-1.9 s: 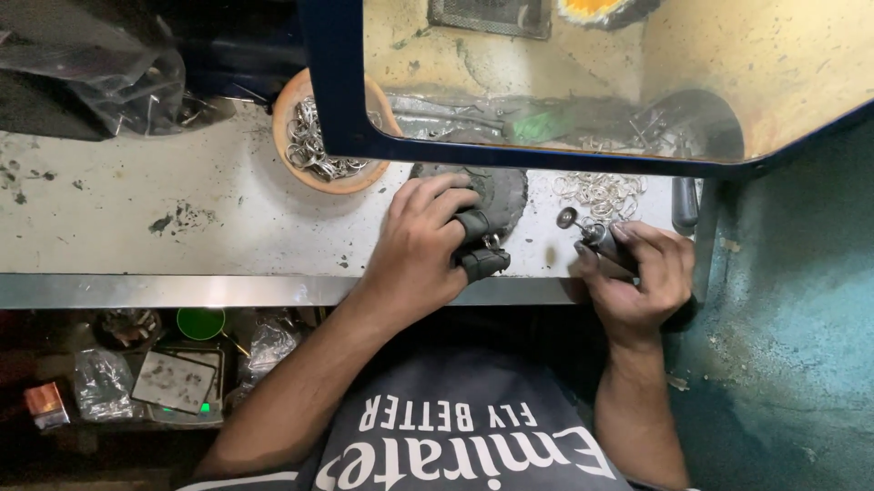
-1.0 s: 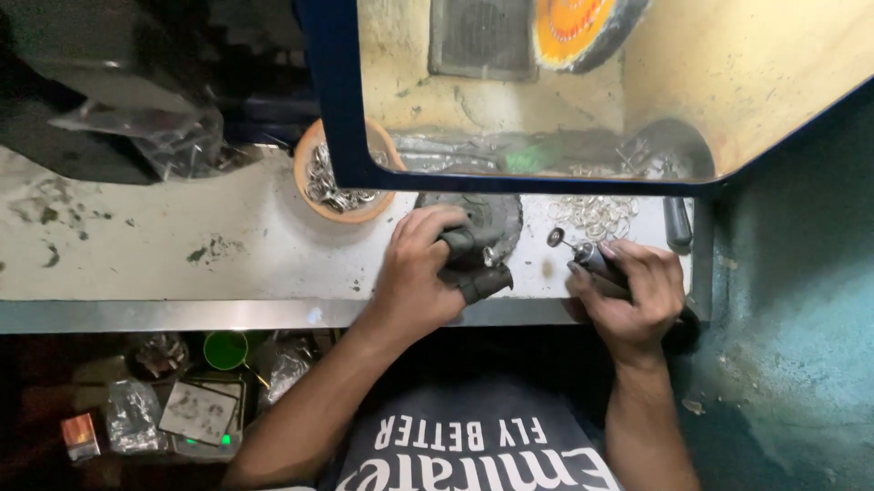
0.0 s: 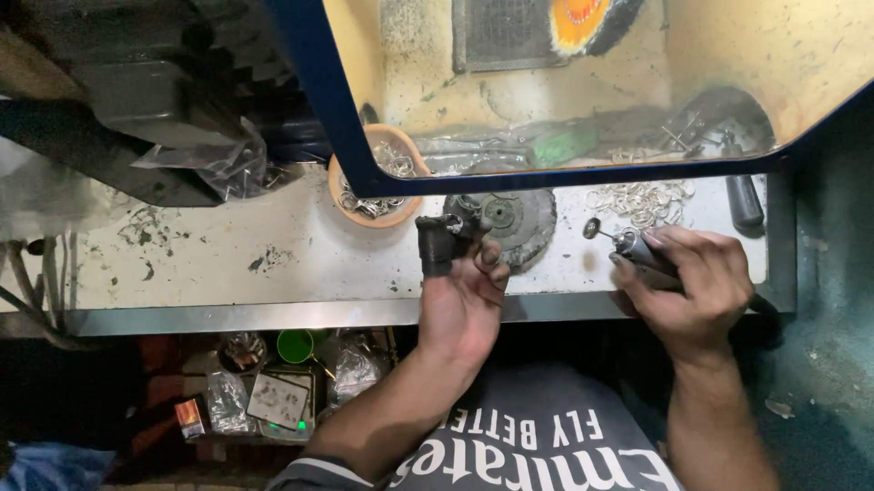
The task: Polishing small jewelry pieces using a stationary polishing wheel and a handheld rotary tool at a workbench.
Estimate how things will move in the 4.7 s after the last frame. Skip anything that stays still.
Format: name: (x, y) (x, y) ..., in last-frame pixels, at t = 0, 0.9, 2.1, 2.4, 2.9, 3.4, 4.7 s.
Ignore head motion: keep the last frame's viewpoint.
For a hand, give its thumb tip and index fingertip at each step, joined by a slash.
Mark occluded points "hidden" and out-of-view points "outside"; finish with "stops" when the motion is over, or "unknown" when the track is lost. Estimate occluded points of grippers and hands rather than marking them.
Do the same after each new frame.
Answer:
handheld rotary tool: (642, 254) (645, 256) (717, 194) (742, 205) (555, 244) (540, 234) (623, 195)
left hand: (451, 233)/(473, 221) (381, 221)/(346, 204) (494, 288)/(483, 256) (494, 290)/(480, 252) (493, 285)/(471, 262) (458, 293)/(466, 266) (525, 273)/(515, 243)
right hand: (617, 257)/(650, 238) (619, 259)/(650, 238) (705, 195)/(725, 188) (710, 209)/(740, 185) (530, 258)/(541, 237) (514, 255)/(529, 213) (605, 196)/(641, 182)

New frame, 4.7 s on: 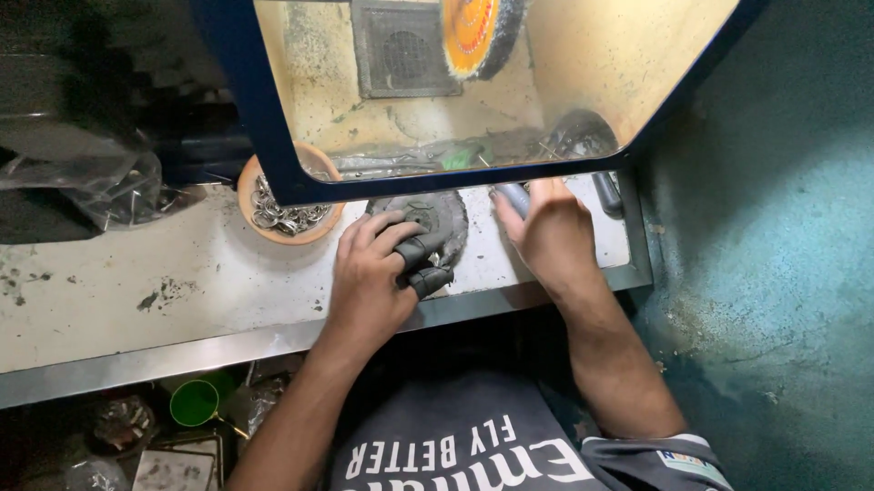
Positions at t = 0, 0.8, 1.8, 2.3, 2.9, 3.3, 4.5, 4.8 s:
handheld rotary tool: (516, 200) (485, 222) (485, 259) stops
left hand: (443, 275)/(431, 248) (423, 268)/(421, 253) (447, 275)/(421, 262) (448, 278)/(427, 257) (448, 277)/(426, 254) (448, 277)/(426, 254) (446, 275)/(427, 255) (431, 276)/(423, 260)
right hand: (502, 202)/(528, 188) (446, 249)/(488, 194) (465, 269)/(477, 244) stops

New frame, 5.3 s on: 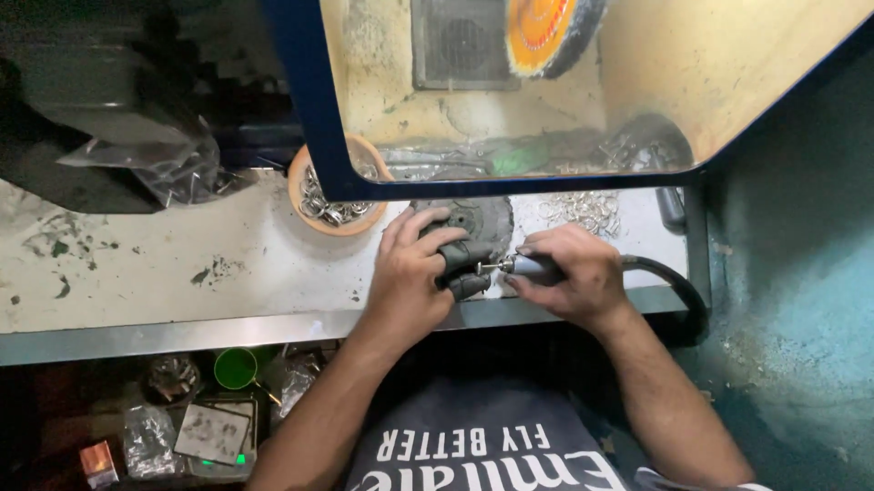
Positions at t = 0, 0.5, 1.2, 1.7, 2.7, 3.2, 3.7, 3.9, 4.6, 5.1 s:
handheld rotary tool: (534, 266) (531, 265) (531, 266) (531, 267) (531, 265) (530, 265) (531, 267) (535, 268) (533, 270) (558, 280)
left hand: (467, 280)/(460, 267) (482, 281)/(469, 258) (487, 285)/(467, 260) (486, 283)/(467, 260) (487, 282)/(469, 260) (487, 284)/(469, 260) (490, 283)/(472, 259) (490, 282)/(470, 262) (490, 280)/(471, 259) (486, 275)/(470, 252)
right hand: (507, 273)/(523, 252) (507, 272)/(522, 251) (506, 273)/(522, 254) (506, 276)/(525, 255) (505, 272)/(524, 253) (502, 272)/(523, 252) (506, 272)/(519, 250) (508, 274)/(522, 253) (506, 272)/(520, 253) (536, 276)/(564, 267)

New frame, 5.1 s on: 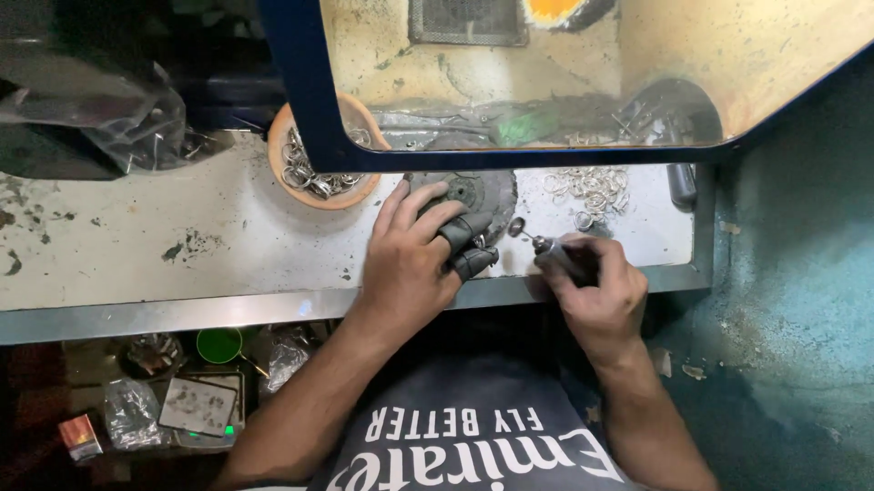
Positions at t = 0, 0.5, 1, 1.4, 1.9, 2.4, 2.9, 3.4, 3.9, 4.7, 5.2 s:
handheld rotary tool: (563, 259) (531, 272) (529, 273) (530, 274) (532, 273) (530, 276) (559, 261) (601, 238) (550, 170) (514, 206) (516, 203)
silver ring: (481, 241) (484, 240) (484, 240) (484, 242) (485, 241) (483, 244) (503, 209) (523, 173) (506, 187) (477, 211) (487, 193)
left hand: (487, 253)/(470, 227) (479, 250)/(466, 234) (480, 250)/(471, 231) (488, 253)/(478, 225) (483, 251)/(476, 230) (480, 255)/(471, 232) (480, 253)/(464, 237) (488, 256)/(470, 234) (485, 256)/(476, 235) (463, 270)/(451, 253) (454, 279)/(443, 262)
right hand: (540, 254)/(570, 245) (513, 268)/(530, 258) (514, 268)/(533, 263) (514, 271)/(533, 264) (516, 267)/(531, 261) (517, 271)/(529, 265) (551, 251)/(561, 245) (566, 239)/(595, 216) (540, 177)/(562, 173) (488, 231)/(497, 168) (491, 220)/(508, 179)

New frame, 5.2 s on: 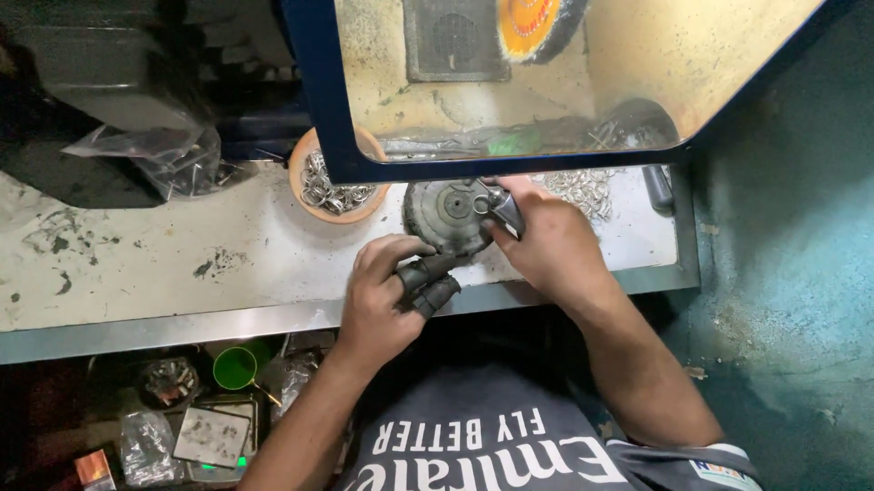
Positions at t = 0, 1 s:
handheld rotary tool: (507, 211) (487, 185)
right hand: (485, 227)/(498, 191) (466, 205)/(475, 152)

